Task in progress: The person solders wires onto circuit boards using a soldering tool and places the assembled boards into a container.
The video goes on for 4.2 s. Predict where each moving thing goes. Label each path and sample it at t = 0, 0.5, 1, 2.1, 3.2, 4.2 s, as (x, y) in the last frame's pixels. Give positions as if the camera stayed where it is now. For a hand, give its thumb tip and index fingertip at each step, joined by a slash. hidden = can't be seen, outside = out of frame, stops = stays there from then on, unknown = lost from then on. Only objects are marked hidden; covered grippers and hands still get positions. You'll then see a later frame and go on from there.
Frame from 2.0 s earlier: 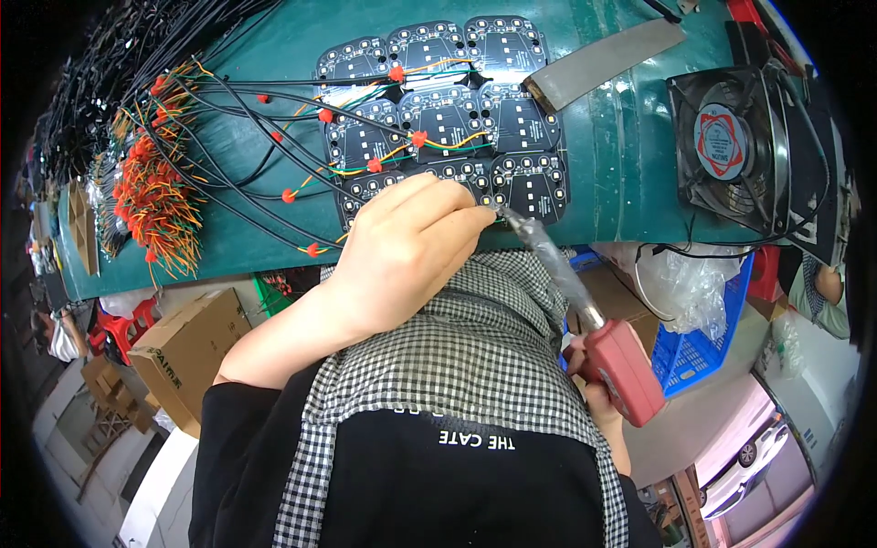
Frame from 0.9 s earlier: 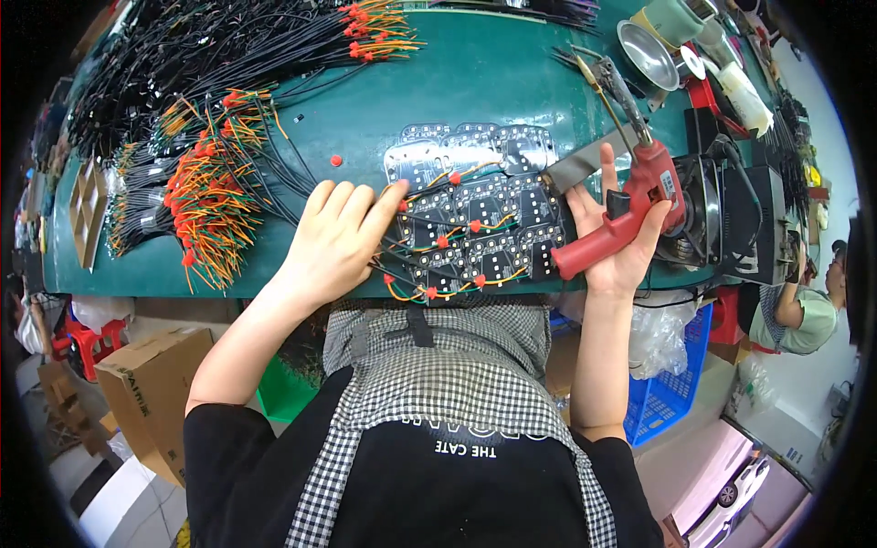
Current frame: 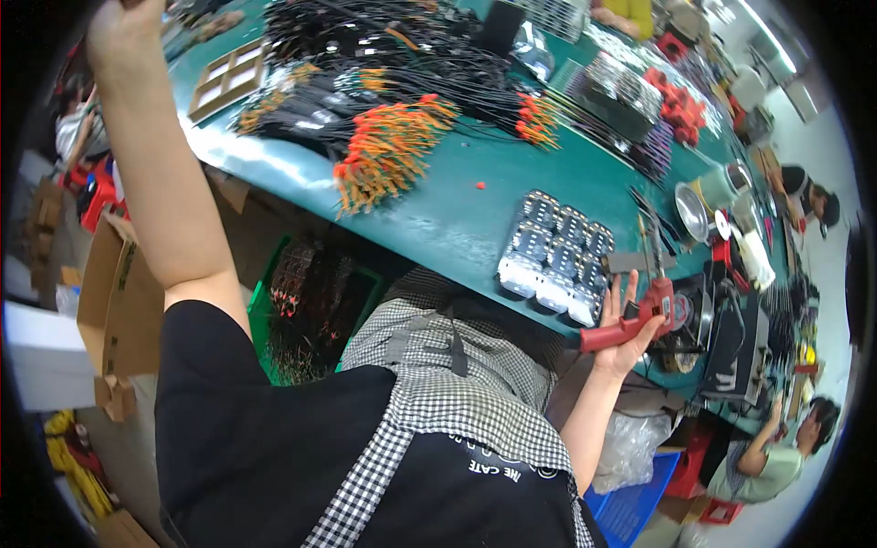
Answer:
red soldering gun: (655, 299) (666, 297) (665, 307) (645, 332) (605, 316) (579, 334)
circuit board panel with nine cables: (242, 137) (97, 265) (295, 294) hidden hidden hidden
right hand: (664, 322)/(655, 282) (675, 311)/(672, 279) (675, 322)/(669, 290) (655, 354)/(641, 317) (584, 340)/(591, 315) (550, 354)/(567, 331)

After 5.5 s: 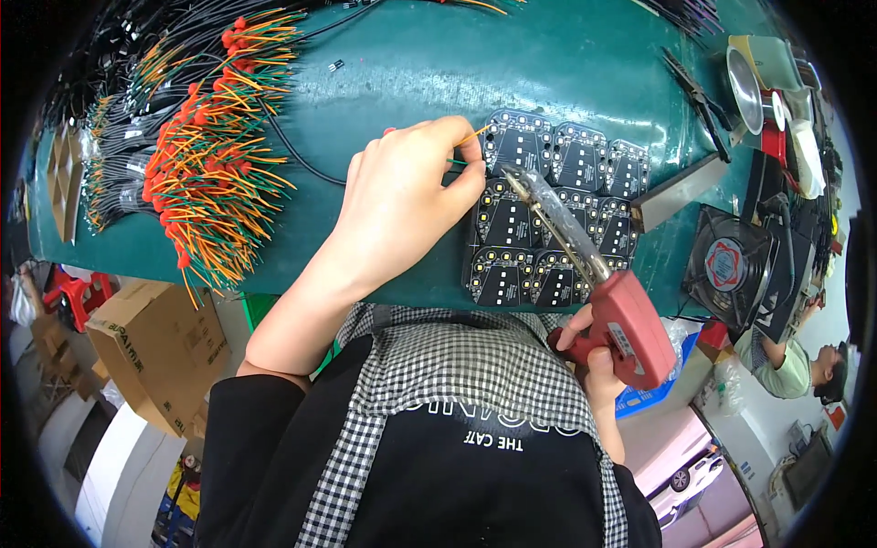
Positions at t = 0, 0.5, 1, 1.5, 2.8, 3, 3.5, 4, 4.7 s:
red soldering gun: (615, 297) (602, 292) (628, 296) (622, 287) (619, 293) (618, 296) (607, 291) (595, 294) (614, 294)
left hand: (469, 167)/(457, 158) (465, 167)/(457, 158) (467, 163)/(456, 152) (464, 156)/(461, 144) (460, 176)/(454, 165) (461, 193)/(454, 187) (456, 183)/(449, 178) stops
right hand: (598, 356)/(581, 305) (586, 347)/(575, 299) (609, 354)/(592, 291) (606, 348)/(595, 281) (609, 354)/(582, 305) (608, 356)/(581, 304) (598, 350)/(573, 304) (569, 354)/(584, 276) (586, 357)/(586, 289)

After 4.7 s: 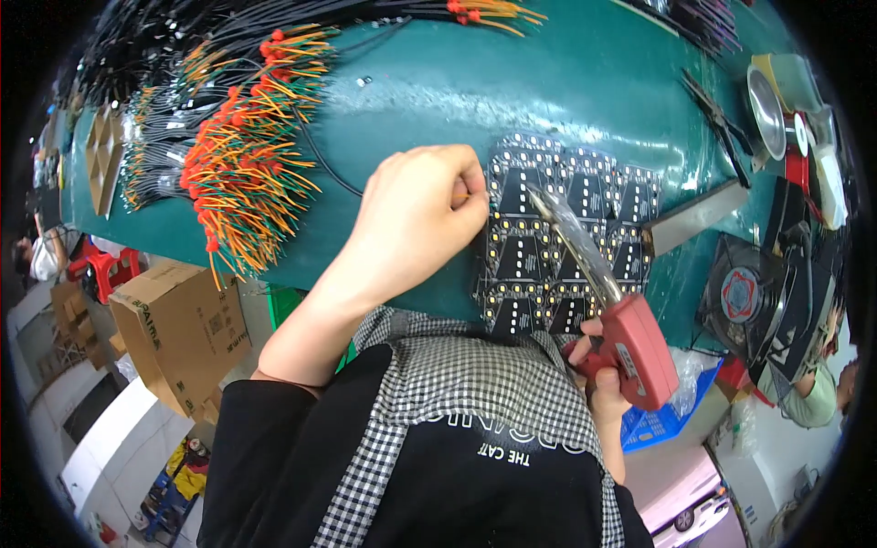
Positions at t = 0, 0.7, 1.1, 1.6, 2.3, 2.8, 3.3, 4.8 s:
red soldering gun: (623, 318) (644, 323) (647, 323) (653, 325) (656, 333) (657, 330) (651, 330) (633, 332)
black cable with red plug: (337, 178) (382, 198) stops
black cable with red plug: hidden hidden hidden hidden (378, 15) (351, 120) (381, 158) (390, 163)
left hand: (475, 194)/(465, 190) (413, 24)/(410, 5) (417, 75)/(422, 53) (442, 30)/outside (465, 42)/outside (497, 135)/(514, 117) (520, 225)/(539, 211) (522, 226)/(549, 206)
right hand: (589, 378)/(598, 312) (623, 382)/(623, 317) (629, 378)/(625, 319) (632, 379)/(633, 319) (633, 384)/(636, 327) (636, 382)/(639, 322) (635, 384)/(637, 316) (602, 383)/(621, 313)

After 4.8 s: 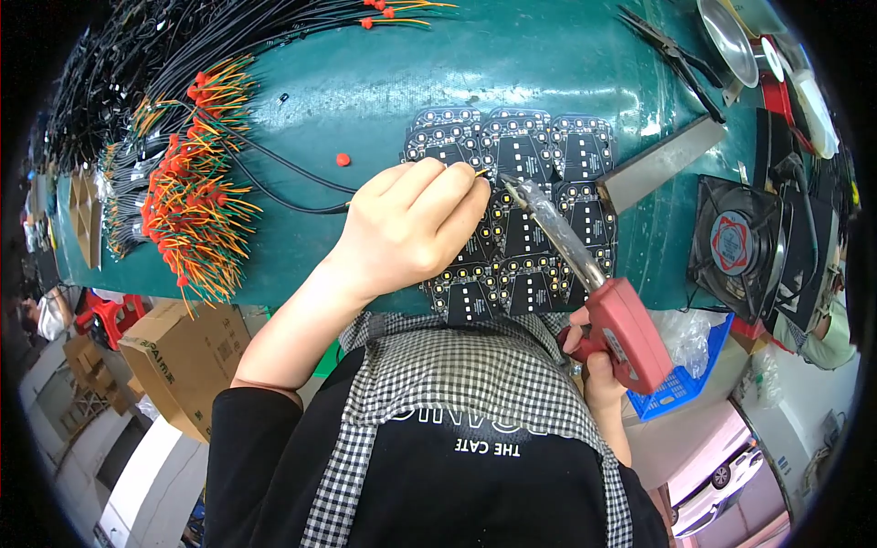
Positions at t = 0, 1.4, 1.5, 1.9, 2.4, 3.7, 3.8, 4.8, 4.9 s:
red soldering gun: (612, 301) (646, 304) (652, 304) (643, 302) (632, 303) (639, 294) (638, 294) (651, 321) (645, 336)
black cable with red plug: (310, 174) (324, 185) stops
black cable with red plug: hidden (288, 47) (306, 64) (368, 130) (371, 129) (367, 107) (365, 107) (361, 122) (361, 122)
black cable with red plug: hidden hidden hidden hidden hidden hidden hidden (256, 79) (235, 135)
left hand: (458, 207)/(481, 180) (449, 17)/(455, 5) (478, 73)/(504, 56) (521, 198)/(548, 176) (523, 199)/(547, 178) (512, 183)/(537, 164) (512, 183)/(537, 164) (394, 31)/(395, 16) (379, 97)/(383, 72)
right hand: (581, 363)/(599, 282) (627, 361)/(629, 290) (635, 359)/(635, 291) (628, 357)/(624, 291) (603, 356)/(625, 289) (620, 348)/(618, 289) (616, 349)/(621, 287) (622, 382)/(632, 311) (614, 396)/(623, 320)

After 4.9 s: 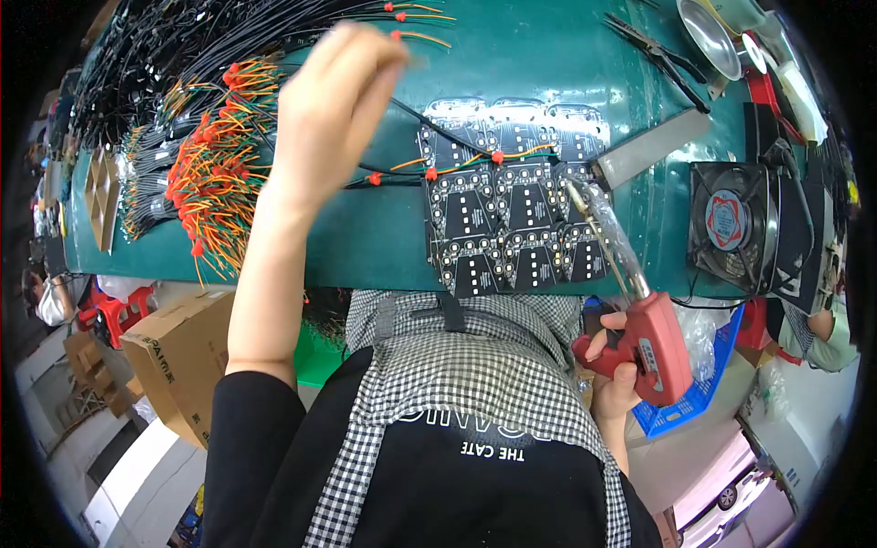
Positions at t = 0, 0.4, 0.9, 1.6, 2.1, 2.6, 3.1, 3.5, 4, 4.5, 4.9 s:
red soldering gun: (651, 315) (590, 332) (579, 324) (588, 327) (580, 318) (575, 318) (623, 308) (639, 322) (612, 324) (602, 321) (615, 324)
black cable with red plug: (271, 107) (302, 202) (304, 184) (301, 181) (305, 180) (306, 177) (329, 203) stops
black cable with red plug: hidden (327, 59) hidden hidden hidden hidden (290, 69) (317, 124) (355, 196) stops
left hand: (399, 85)/(404, 63) (425, 249)/(414, 244) (438, 232)/(429, 229) (430, 234)/(423, 224) (429, 230)/(424, 225) (433, 230)/(422, 224) (419, 88)/(414, 70) (481, 132)/(483, 119) (477, 238)/(495, 217) (469, 244)/(492, 214) (466, 243)/(493, 210)
right hand: (624, 374)/(628, 305) (566, 388)/(575, 317) (547, 381)/(571, 309) (567, 385)/(575, 314) (554, 379)/(572, 299) (542, 377)/(567, 305) (598, 371)/(596, 301) (615, 378)/(613, 311) (594, 380)/(592, 314) (572, 375)/(595, 308) (592, 380)/(595, 312)

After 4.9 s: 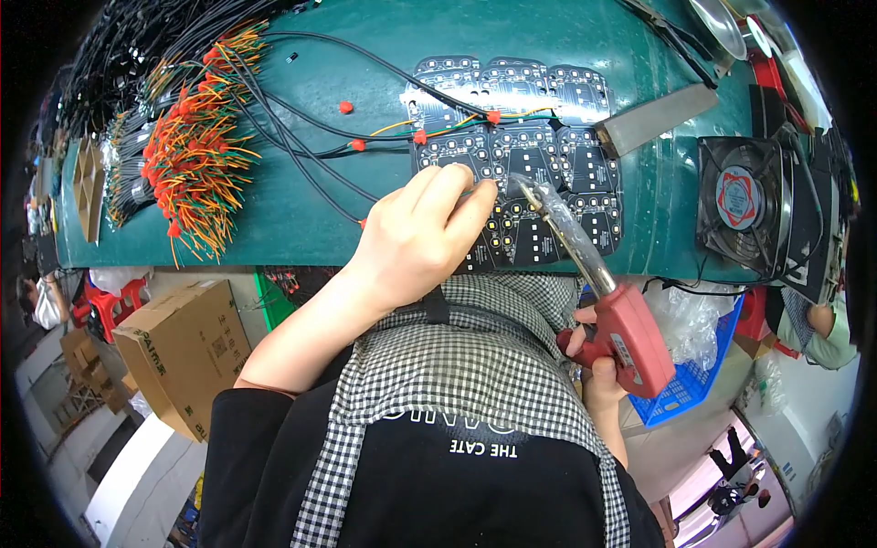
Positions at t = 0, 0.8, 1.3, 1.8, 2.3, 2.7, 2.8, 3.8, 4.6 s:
red soldering gun: (621, 307) (612, 311) (622, 316) (607, 312) (633, 306) (645, 305) (653, 308) (632, 303) (645, 310)
black cable with red plug: (336, 173) (332, 183) (333, 184) (334, 181) (350, 195) stops
black cable with red plug: hidden hidden hidden hidden outside (299, 5) (312, 26) (369, 119) (367, 125)
left hand: (458, 216)/(487, 179) (466, 222)/(490, 191) (466, 221)/(493, 192) (468, 218)/(493, 191) (462, 134)/(474, 107) outside (471, 10)/outside (517, 204)/(549, 178) (519, 214)/(552, 188)
right hand: (597, 367)/(598, 295) (599, 365)/(584, 317) (590, 373)/(599, 303) (578, 368)/(599, 296) (614, 367)/(610, 297) (627, 362)/(624, 295) (635, 362)/(630, 298) (606, 354)/(620, 290) (632, 363)/(622, 301)

